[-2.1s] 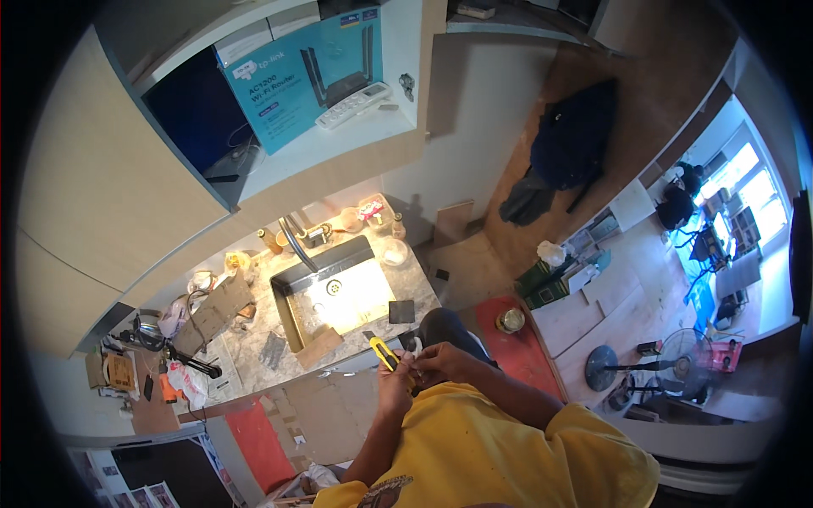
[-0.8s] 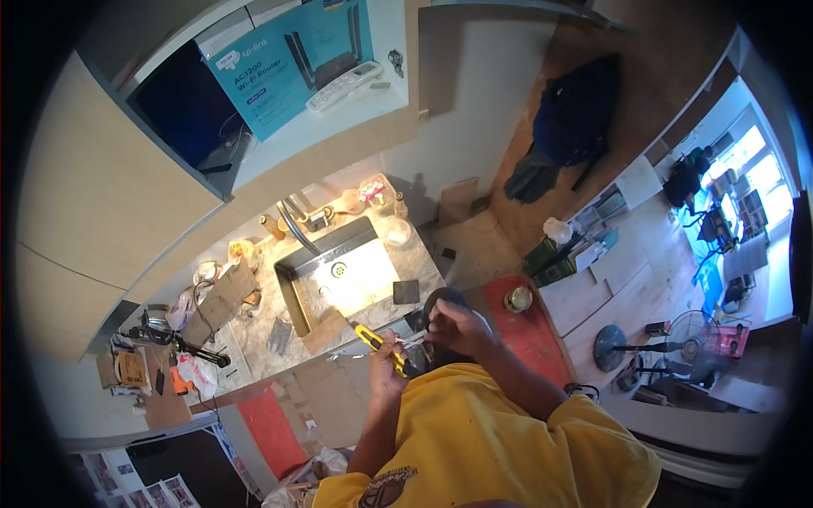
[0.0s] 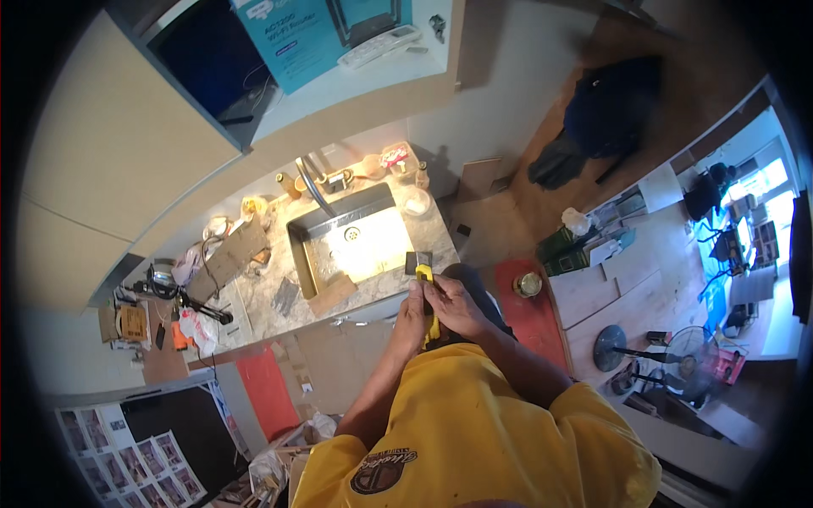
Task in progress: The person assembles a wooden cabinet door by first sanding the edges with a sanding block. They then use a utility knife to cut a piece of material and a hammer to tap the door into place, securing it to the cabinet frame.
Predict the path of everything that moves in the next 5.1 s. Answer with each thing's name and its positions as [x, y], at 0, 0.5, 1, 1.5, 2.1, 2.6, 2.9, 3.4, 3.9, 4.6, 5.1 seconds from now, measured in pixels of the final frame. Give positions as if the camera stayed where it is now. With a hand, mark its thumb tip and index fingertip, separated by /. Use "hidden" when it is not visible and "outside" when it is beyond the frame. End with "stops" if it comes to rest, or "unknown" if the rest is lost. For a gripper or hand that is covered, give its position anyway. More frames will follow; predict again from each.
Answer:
yellow utility knife: [428, 295] [477, 9] [482, 18] [481, 23] [479, 19] [476, 18] [478, 16] [457, 17] [461, 17] [455, 19] [462, 23]
left hand: [411, 284]/[437, 300] [291, 96]/[283, 78] outside outside outside outside outside outside outside outside outside
right hand: [423, 286]/[420, 285] outside outside outside outside outside outside outside outside outside outside/[441, 1]

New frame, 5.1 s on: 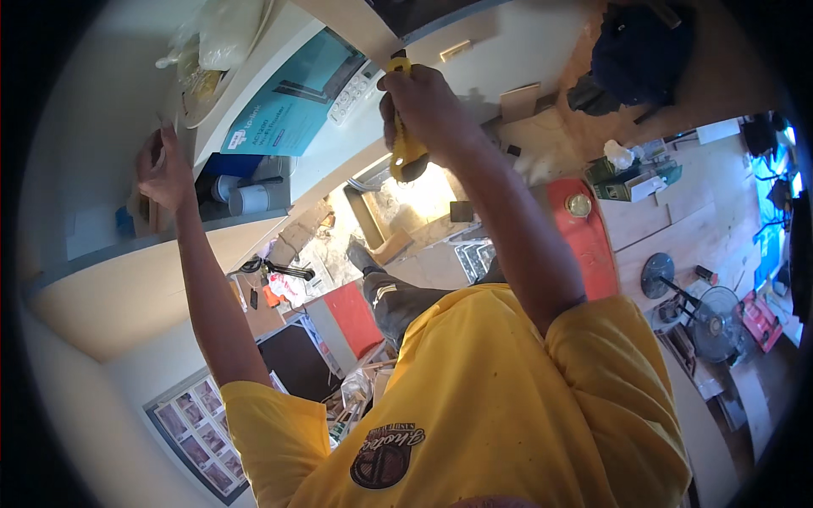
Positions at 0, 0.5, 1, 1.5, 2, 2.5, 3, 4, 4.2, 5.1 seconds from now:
yellow utility knife: [404, 119] [416, 90] [459, 134] [430, 233] [390, 301] [361, 303] [366, 286] [347, 300] [360, 284] [399, 269]
thin metal knife blade: [398, 55] [455, 37] [490, 93] [427, 176] [369, 258] [336, 283] [334, 273] [330, 264] [340, 248] [385, 231]
left hand: [167, 125]/[162, 132] [164, 126]/[158, 132] [161, 126]/[155, 131] [309, 229]/[304, 222] [375, 271]/[397, 257] [351, 284]/[366, 271] [347, 283]/[378, 275] [343, 286]/[369, 268] [354, 272]/[379, 256] [401, 260]/[421, 241]
right hand: [387, 79]/[380, 88] [386, 56]/[409, 55] [445, 94]/[453, 88] [421, 191]/[416, 193] [395, 279]/[390, 273] [416, 294]/[414, 285] [435, 273]/[432, 273] [374, 128]/[386, 126] [388, 262]/[382, 244] [415, 260]/[408, 248]

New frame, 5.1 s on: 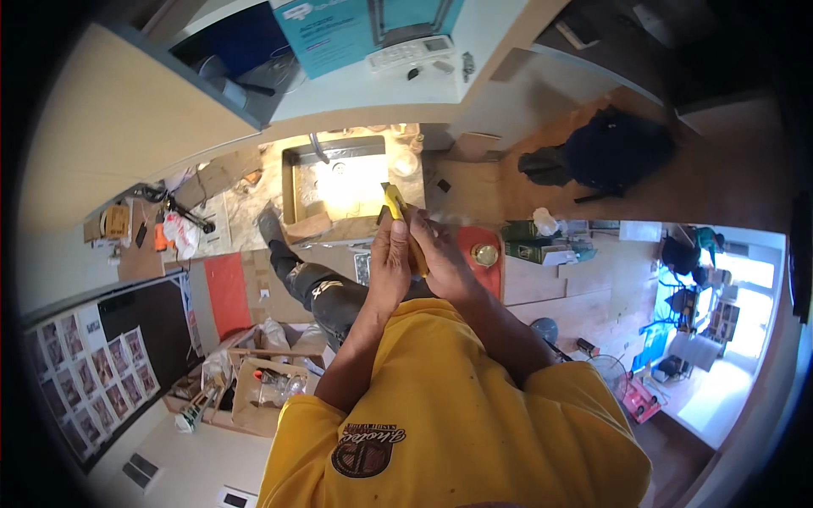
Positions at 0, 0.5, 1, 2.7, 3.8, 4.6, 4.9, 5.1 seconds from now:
yellow utility knife: [404, 226] [362, 226] [308, 177] [328, 78] stops
claw hammer with wooden handle: hidden hidden hidden hidden [666, 82] [649, 59] [668, 118] [699, 103]
thin metal knife blade: [385, 187] [390, 200] [395, 212] [359, 152] [452, 171] hidden hidden hidden
left hand: [397, 221]/[415, 212] [347, 212]/[373, 204] [296, 164]/[317, 157] [348, 160]/[365, 158] [436, 194]/[448, 174] unknown
right hand: [409, 227]/[395, 215] [396, 243]/[378, 233] [407, 220]/[398, 221] [381, 89]/[377, 71] [465, 162]/[464, 173] [642, 70]/[648, 59] [648, 107]/[642, 105] [656, 77]/[657, 73]

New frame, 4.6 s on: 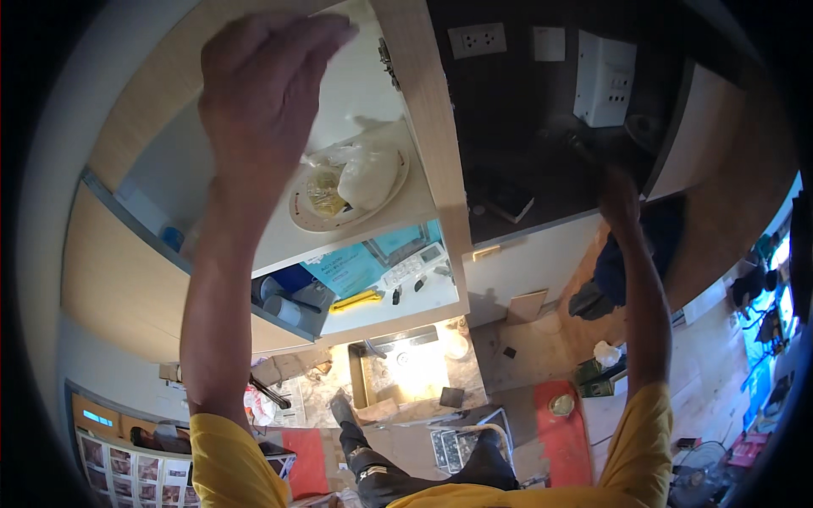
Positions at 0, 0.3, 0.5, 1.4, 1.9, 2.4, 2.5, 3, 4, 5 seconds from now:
claw hammer with wooden handle: [597, 165] [611, 233] [605, 213] outside outside [569, 226] [584, 269] [550, 352] [545, 387] [525, 388]
left hand: [324, 45]/[330, 30] [329, 13]/outside [351, 5]/outside [364, 9]/outside [356, 15]/[351, 9] [335, 12]/outside [336, 10]/outside [318, 15]/outside [315, 20]/[336, 2] [326, 24]/[351, 4]
right hand: [600, 178]/[600, 162] [595, 232]/[594, 230] [569, 213]/[572, 206] outside [448, 1]/outside [506, 198]/[510, 187] [529, 231]/[533, 222] [525, 349]/[525, 361] [528, 389]/[529, 399] [509, 391]/[512, 400]

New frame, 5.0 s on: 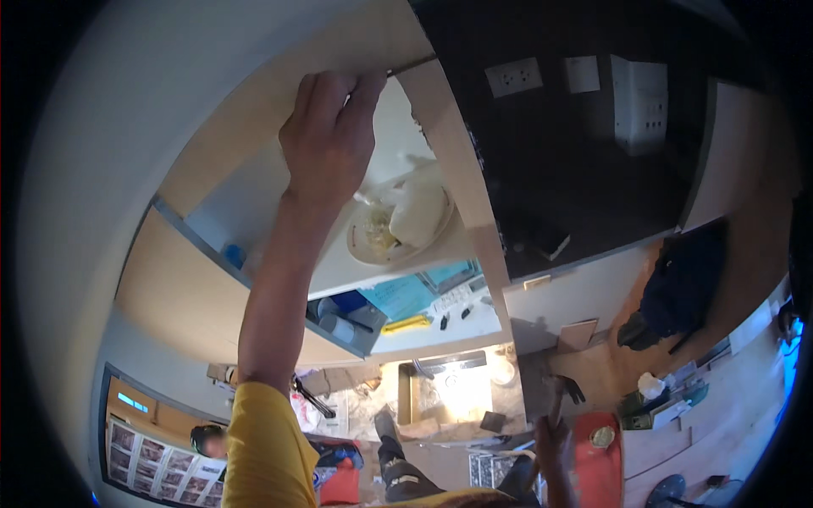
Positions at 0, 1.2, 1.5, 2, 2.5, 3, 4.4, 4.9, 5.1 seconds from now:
claw hammer with wooden handle: [554, 417] [565, 352] [547, 164] [501, 119] [509, 124] [513, 131] [508, 119] [498, 129] [513, 129]
right hand: [540, 418]/[542, 427] [550, 372]/[553, 349] [525, 201]/[544, 187] [487, 142]/[502, 111] [490, 145]/[514, 105] [483, 147]/[505, 122] [486, 137]/[511, 125] stops

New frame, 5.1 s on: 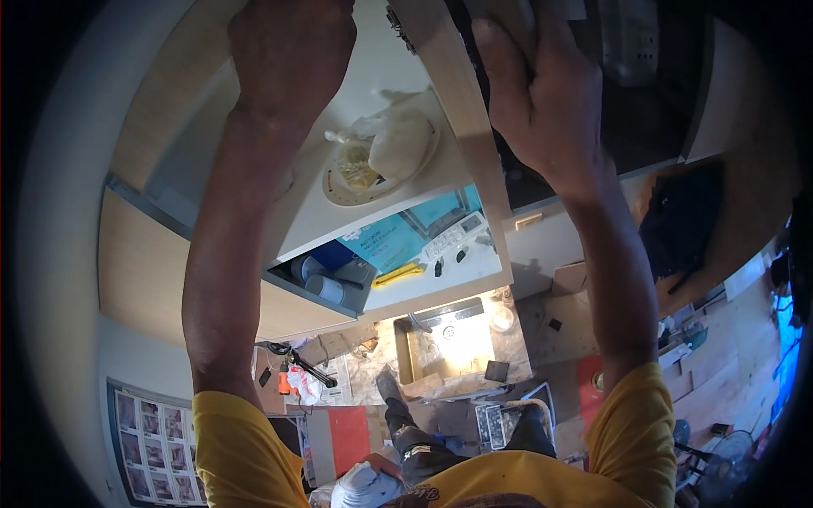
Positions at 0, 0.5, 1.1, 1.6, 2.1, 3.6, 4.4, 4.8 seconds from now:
claw hammer with wooden handle: [512, 20] [500, 23] [485, 23] [476, 12] [611, 154] [534, 282] [538, 291] [542, 295]
left hand: outside outside outside outside [246, 118]/[249, 109] outside outside outside
right hand: [479, 29]/[508, 19] [473, 33]/[502, 28] [469, 31]/[499, 28] [468, 33]/[494, 28] [606, 170]/[614, 168] [524, 286]/[524, 270] [530, 297]/[526, 286] [534, 300]/[530, 296]

